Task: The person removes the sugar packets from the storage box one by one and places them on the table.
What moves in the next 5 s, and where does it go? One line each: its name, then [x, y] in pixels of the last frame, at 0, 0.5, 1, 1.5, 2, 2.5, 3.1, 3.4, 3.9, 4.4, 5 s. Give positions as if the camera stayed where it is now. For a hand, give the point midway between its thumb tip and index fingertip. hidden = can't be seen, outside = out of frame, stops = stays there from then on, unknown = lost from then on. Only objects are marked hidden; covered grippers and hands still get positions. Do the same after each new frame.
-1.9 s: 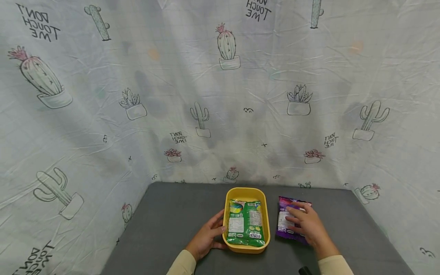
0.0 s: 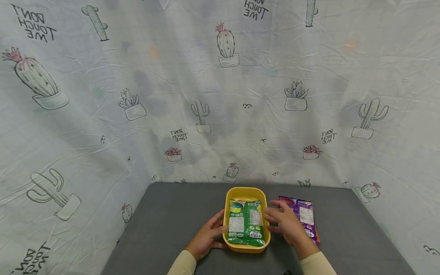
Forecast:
right hand: [265, 205] [258, 206] [253, 207] [251, 210] [249, 212] [250, 213] stops

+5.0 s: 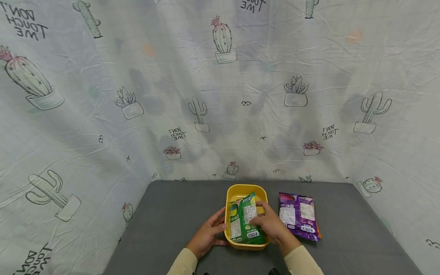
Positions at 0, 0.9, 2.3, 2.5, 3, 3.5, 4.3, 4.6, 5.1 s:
green candy packet: [246, 219] [246, 219] [252, 211] [253, 210] [257, 208] [259, 206] [271, 203] [274, 203] [281, 203]
right hand: [250, 214] [252, 213] [261, 207] [262, 206] [267, 204] [269, 203] [280, 201] [285, 201] [292, 202]

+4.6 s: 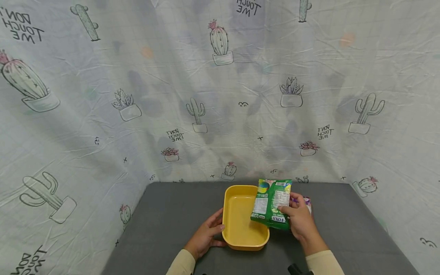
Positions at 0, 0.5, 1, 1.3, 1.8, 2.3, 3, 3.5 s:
green candy packet: [272, 203] [278, 203] [283, 204] [285, 204] [289, 206] [292, 208] [293, 211] [296, 211]
right hand: [282, 201] [289, 202] [294, 202] [296, 202] [301, 204] [304, 206] [307, 206] [312, 211]

